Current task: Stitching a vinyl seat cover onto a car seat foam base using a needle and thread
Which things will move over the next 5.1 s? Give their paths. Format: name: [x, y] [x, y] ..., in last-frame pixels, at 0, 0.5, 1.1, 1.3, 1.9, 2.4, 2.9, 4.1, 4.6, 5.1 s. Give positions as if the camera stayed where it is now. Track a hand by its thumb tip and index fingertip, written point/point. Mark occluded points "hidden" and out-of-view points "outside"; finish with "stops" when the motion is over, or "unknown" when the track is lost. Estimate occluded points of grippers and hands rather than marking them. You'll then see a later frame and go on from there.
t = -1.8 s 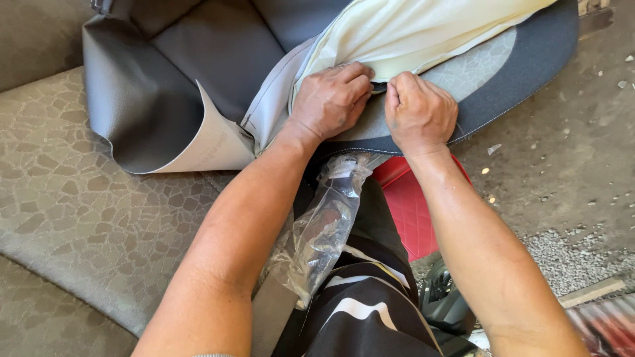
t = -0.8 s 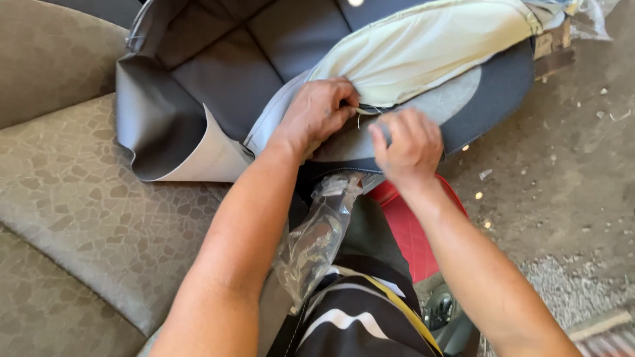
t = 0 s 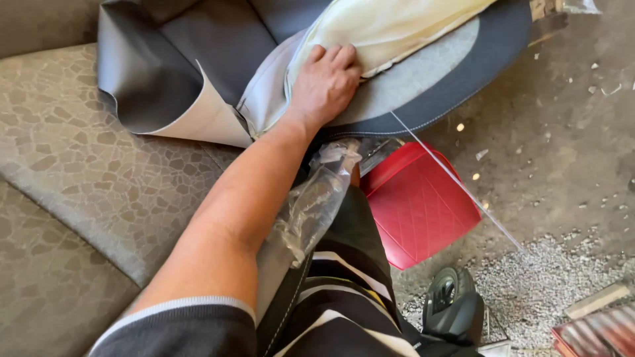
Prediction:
dark grey vinyl seat cover with cream lining: [283, 45] [281, 49] [294, 49] [294, 45] [298, 44] [299, 40] [290, 32] [292, 38] [283, 54] [285, 55]
needle with white thread: [396, 117] [446, 170] [365, 74] [365, 72] [364, 78] [362, 79] [350, 67] hidden hidden [419, 159]
left hand: [356, 76]/[351, 80] [350, 74]/[355, 78] [351, 66]/[353, 67] [349, 66]/[352, 68] [351, 71]/[353, 71] [346, 69]/[352, 71] [342, 69]/[353, 67] [345, 104]/[344, 84] [349, 100]/[344, 90] [351, 93]/[352, 93]

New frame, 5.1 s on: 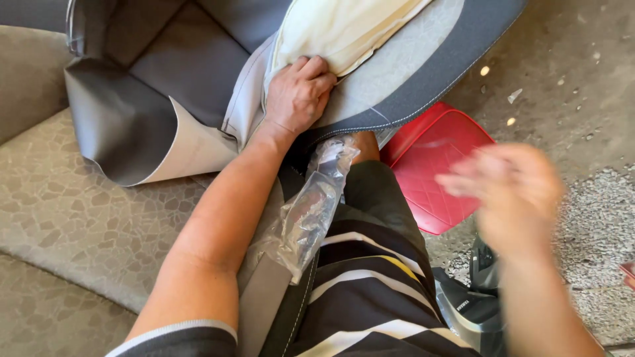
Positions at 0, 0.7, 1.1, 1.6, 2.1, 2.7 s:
dark grey vinyl seat cover with cream lining: [253, 60] [251, 52] [250, 54] [253, 45] [251, 42] [260, 36]
needle with white thread: [417, 141] [338, 84] [334, 85] [335, 89] [333, 86] [329, 81]
left hand: [332, 83]/[334, 81] [330, 79]/[326, 77] [330, 80]/[325, 79] [328, 81]/[325, 78] [329, 80]/[325, 79] [327, 75]/[328, 68]
right hand: [492, 163]/[487, 161] [340, 89]/[336, 93] [339, 86]/[334, 86] [337, 99]/[330, 100] [336, 93]/[331, 94] [337, 89]/[327, 89]

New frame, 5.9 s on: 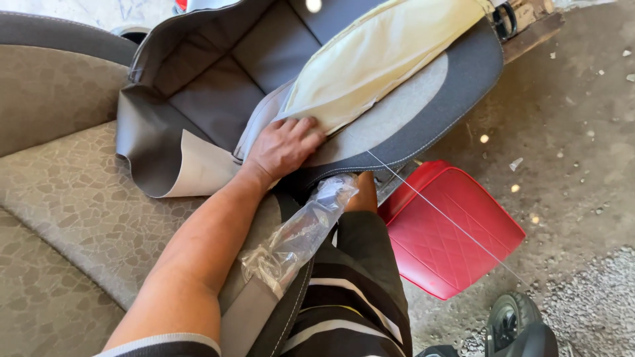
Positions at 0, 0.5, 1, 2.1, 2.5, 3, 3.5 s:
dark grey vinyl seat cover with cream lining: [288, 79] [285, 84] [280, 92] [296, 83] [298, 79] stops
needle with white thread: hidden hidden [444, 206] [322, 131] [322, 130] [316, 129] [317, 130]

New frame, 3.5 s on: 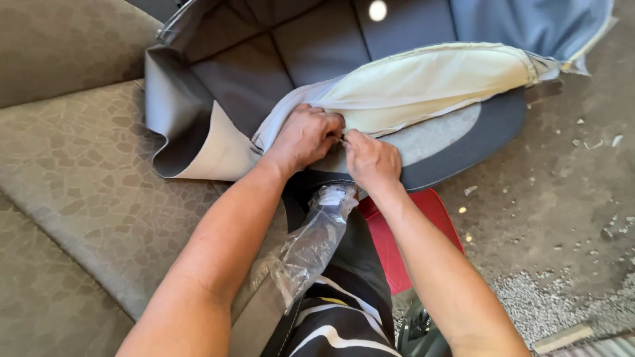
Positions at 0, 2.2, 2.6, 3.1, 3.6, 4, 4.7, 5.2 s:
dark grey vinyl seat cover with cream lining: [337, 77] [311, 95] [316, 93] [320, 93] [323, 94] stops
needle with white thread: [342, 140] [388, 267] [358, 162] [346, 147] stops
left hand: [339, 141]/[334, 138] [342, 150]/[341, 151] [337, 143]/[342, 142] [339, 139]/[342, 134] [336, 139]/[344, 137] [338, 137]/[340, 136] stops
right hand: [347, 147]/[349, 145] outside [369, 169]/[372, 167] [352, 151]/[359, 156] [355, 154]/[357, 155] [354, 154]/[356, 156] [353, 157]/[353, 160] [347, 159]/[349, 160]

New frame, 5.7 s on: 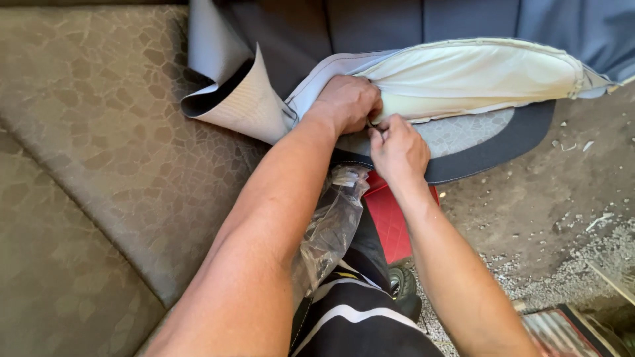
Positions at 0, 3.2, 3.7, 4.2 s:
dark grey vinyl seat cover with cream lining: [367, 58] [336, 75] [332, 73] [334, 61]
needle with white thread: [372, 125] [384, 268] [416, 248] [353, 156]
left hand: [367, 113]/[371, 118] [352, 130]/[351, 126] [348, 132]/[346, 132] [349, 129]/[349, 125]
right hand: [378, 133]/[384, 129] [363, 351]/[348, 351] [490, 331]/[480, 328] [363, 164]/[359, 155]

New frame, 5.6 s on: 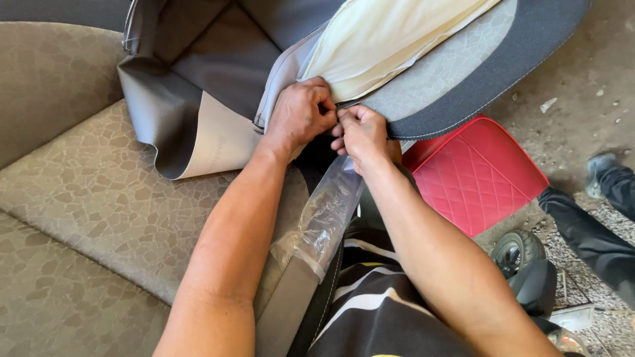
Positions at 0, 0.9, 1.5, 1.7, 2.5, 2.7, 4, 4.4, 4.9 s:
dark grey vinyl seat cover with cream lining: [283, 58] [287, 52] [313, 71] [313, 71] [320, 59] [317, 56] [287, 70] [282, 76] [284, 69]
needle with white thread: [337, 111] [341, 108] [410, 100] [539, 172] [519, 271] [509, 274] [332, 122] [327, 125] [325, 124]
left hand: [340, 114]/[331, 112] [338, 106]/[337, 97] [399, 104]/[389, 104] [565, 238]/[570, 201] [326, 145]/[319, 130] [320, 134]/[320, 125] [324, 132]/[313, 129] [323, 134]/[313, 129] [322, 128]/[316, 122]
right hand: [343, 117]/[335, 118] [346, 116]/[336, 113] [417, 129]/[422, 109] [536, 192]/[524, 184] outside outside [339, 123]/[346, 126] [336, 125]/[341, 130] [334, 124]/[331, 123]

